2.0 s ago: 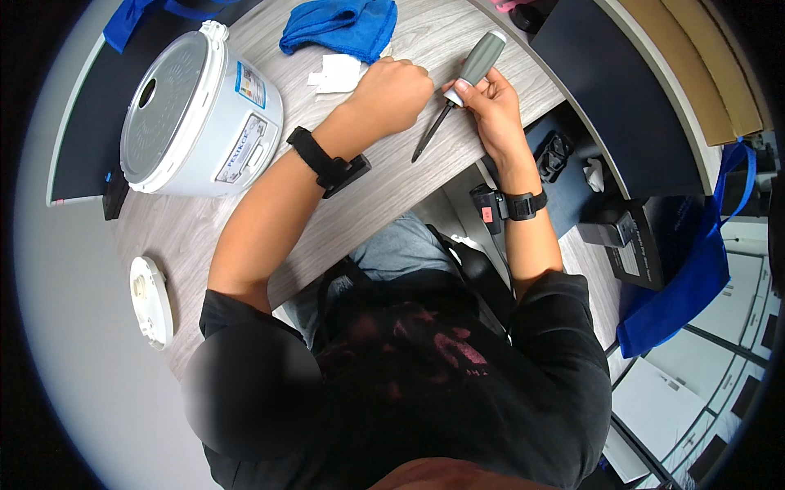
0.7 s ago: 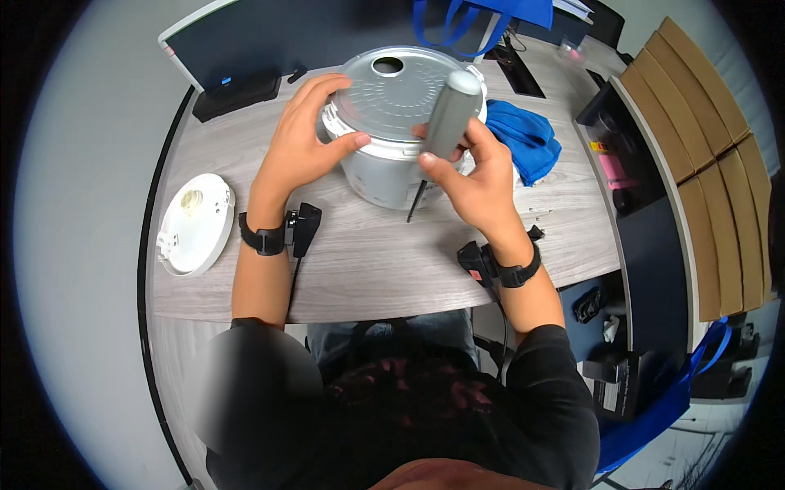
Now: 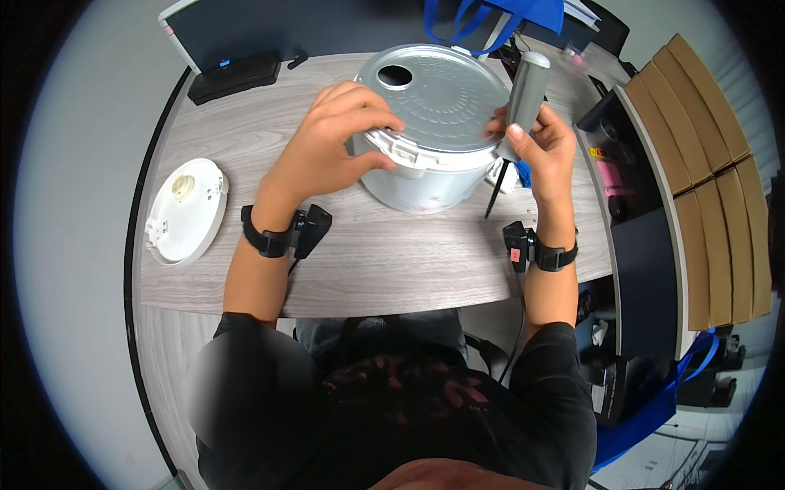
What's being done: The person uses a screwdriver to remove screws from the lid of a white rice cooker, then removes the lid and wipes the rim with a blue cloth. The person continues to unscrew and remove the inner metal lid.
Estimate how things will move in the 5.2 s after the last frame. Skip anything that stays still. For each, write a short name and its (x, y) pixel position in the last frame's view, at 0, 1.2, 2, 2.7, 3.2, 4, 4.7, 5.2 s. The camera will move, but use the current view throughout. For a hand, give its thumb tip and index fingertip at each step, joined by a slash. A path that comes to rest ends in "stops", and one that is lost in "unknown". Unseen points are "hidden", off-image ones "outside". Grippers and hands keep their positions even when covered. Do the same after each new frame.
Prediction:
gray-handled screwdriver: (515, 132) (477, 56) (463, 60) (475, 57) (474, 51) (458, 49) (476, 59) (480, 62)
left hand: (393, 169)/(400, 135) (443, 132)/(446, 131) (444, 134)/(446, 135) (448, 136)/(442, 129) (449, 137)/(437, 129) (454, 153)/(435, 133) (424, 156)/(430, 147) (426, 153)/(430, 147)
right hand: (503, 127)/(503, 103) (467, 22)/outside (463, 47)/outside (466, 46)/outside (436, 53)/(439, 22) (435, 61)/(435, 14) (453, 50)/outside (468, 45)/outside

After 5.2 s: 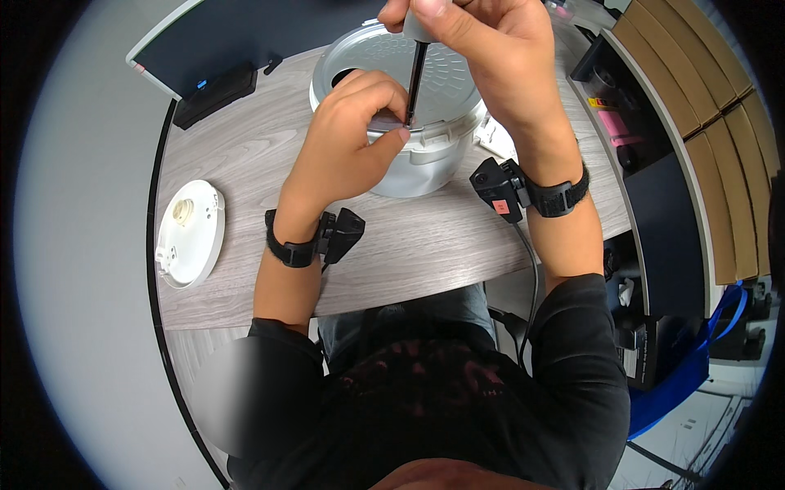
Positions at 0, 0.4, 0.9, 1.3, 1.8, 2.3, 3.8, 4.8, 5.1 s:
gray-handled screwdriver: (424, 22) (433, 22) (459, 23) (552, 79) (602, 184) (578, 202) (580, 194) (507, 104) (511, 54)
small metal screw: (407, 127) (407, 126) (406, 124) (418, 140) hidden hidden hidden hidden hidden
left hand: (402, 131)/(403, 124) (401, 130)/(404, 125) (402, 131)/(401, 123) (423, 149)/(428, 140) (522, 199)/(527, 197) (542, 202)/(544, 202) (521, 201)/(535, 193) (359, 143)/(354, 107) (399, 154)/(385, 119)
right hand: (400, 7)/outside (408, 3)/outside outside (567, 45)/(541, 42) (613, 165)/(598, 161) (580, 183)/(571, 181) (580, 178)/(570, 174) (493, 92)/(476, 98) (494, 26)/(480, 54)

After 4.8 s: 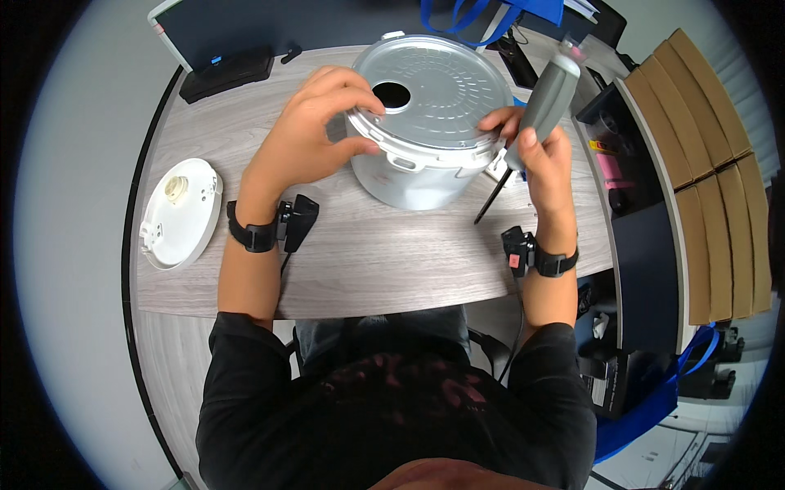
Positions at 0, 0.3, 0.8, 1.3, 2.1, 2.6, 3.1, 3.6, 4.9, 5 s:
gray-handled screwdriver: (527, 141) (540, 96) (500, 36) (488, 41) (476, 41) (471, 43) (472, 43) (480, 47) (466, 42) (475, 43)
left hand: (378, 152)/(382, 116) (416, 170)/(410, 134) (440, 119)/(451, 107) (443, 122)/(451, 117) (426, 151)/(434, 130) (424, 148)/(427, 130) stops
right hand: (519, 128)/(498, 130) (533, 68)/(510, 89) outside/(491, 24) (465, 0)/(467, 22) (462, 27)/outside (443, 36)/outside (451, 28)/outside (469, 24)/outside (436, 28)/outside (456, 24)/outside

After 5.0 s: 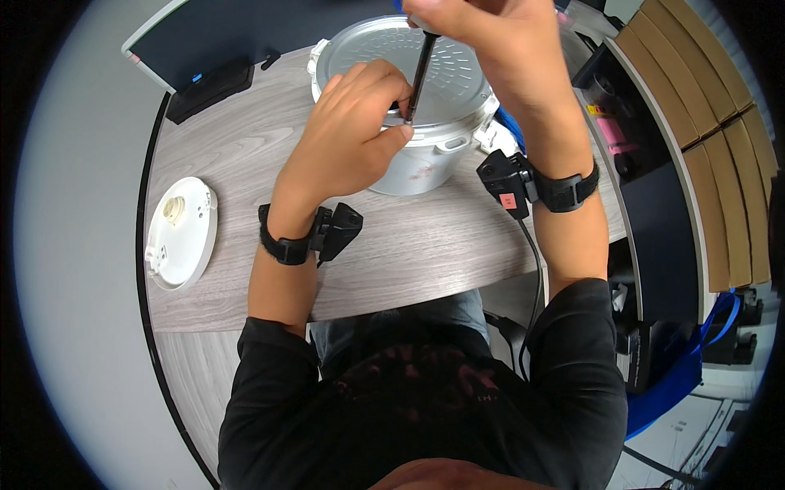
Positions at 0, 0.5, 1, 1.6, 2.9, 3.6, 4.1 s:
gray-handled screwdriver: (437, 15) (428, 13) (426, 14) (433, 12) (592, 95) (580, 209) (583, 211)
small metal screw: (407, 122) (408, 122) (407, 122) (409, 120) (439, 140) (546, 208) hidden
left hand: (404, 129)/(403, 113) (405, 129)/(404, 114) (404, 127)/(403, 113) (404, 127)/(404, 112) (432, 146)/(439, 137) (540, 208)/(537, 205) (543, 213)/(540, 209)
right hand: outside outside outside outside (597, 89)/(594, 67) (581, 194)/(578, 188) (583, 199)/(581, 189)

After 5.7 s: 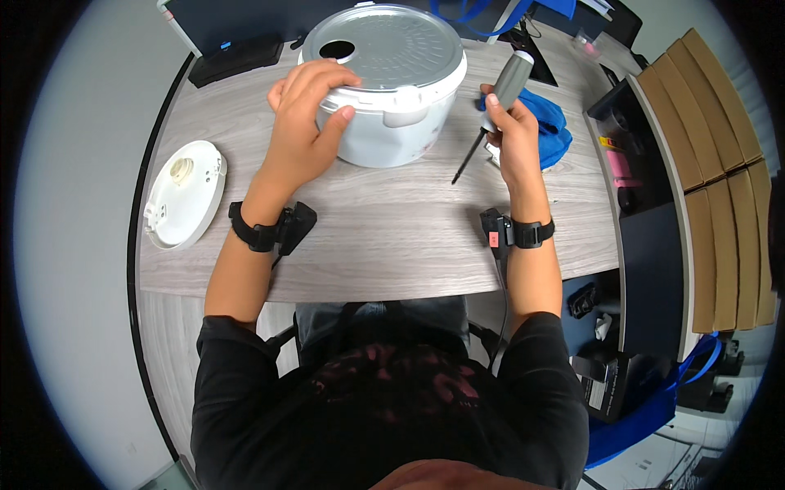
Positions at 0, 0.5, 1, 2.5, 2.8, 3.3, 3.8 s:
gray-handled screwdriver: (494, 113) (460, 117) (460, 126) stops
white rice cooker: (383, 92) (383, 88) (387, 86) (393, 73) stops
round metal inner lid: (384, 48) (382, 45) (385, 48) (385, 29) (299, 99) (281, 157) (276, 154)
left hand: (357, 112)/(360, 88) (337, 97)/(343, 63) (354, 102)/(323, 41) (328, 78)/(325, 39) (257, 178)/(251, 132) (270, 211)/(261, 176) (286, 215)/(277, 185)
right hand: (487, 96)/(478, 96) (450, 110)/(474, 95) (452, 117)/(475, 108) (440, 81)/(456, 37) (356, 147)/(356, 94) (318, 178)/(323, 142) (314, 185)/(321, 160)

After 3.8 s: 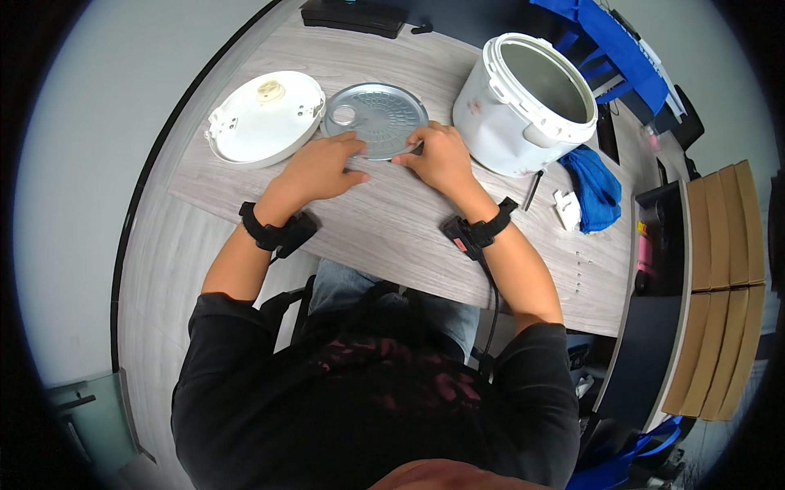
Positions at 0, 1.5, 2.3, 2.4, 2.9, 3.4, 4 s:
white rice cooker: (525, 107) (553, 123) (560, 116) stops
blue cloth: (595, 187) (595, 187) (599, 174) (610, 168) (615, 179) (605, 177) (584, 179)
left hand: (362, 180)/(363, 149) (543, 151)/(556, 129) (548, 216)/(556, 208) (546, 214)/(556, 205) (580, 210)/(600, 154) (571, 177)/(580, 94) (549, 153)/(528, 135)
right hand: (397, 164)/(412, 144) (557, 202)/(566, 182) (589, 159)/(592, 144) (608, 155)/(622, 133) (616, 152)/(638, 140) (623, 169)/(621, 137) (616, 156)/(608, 135)

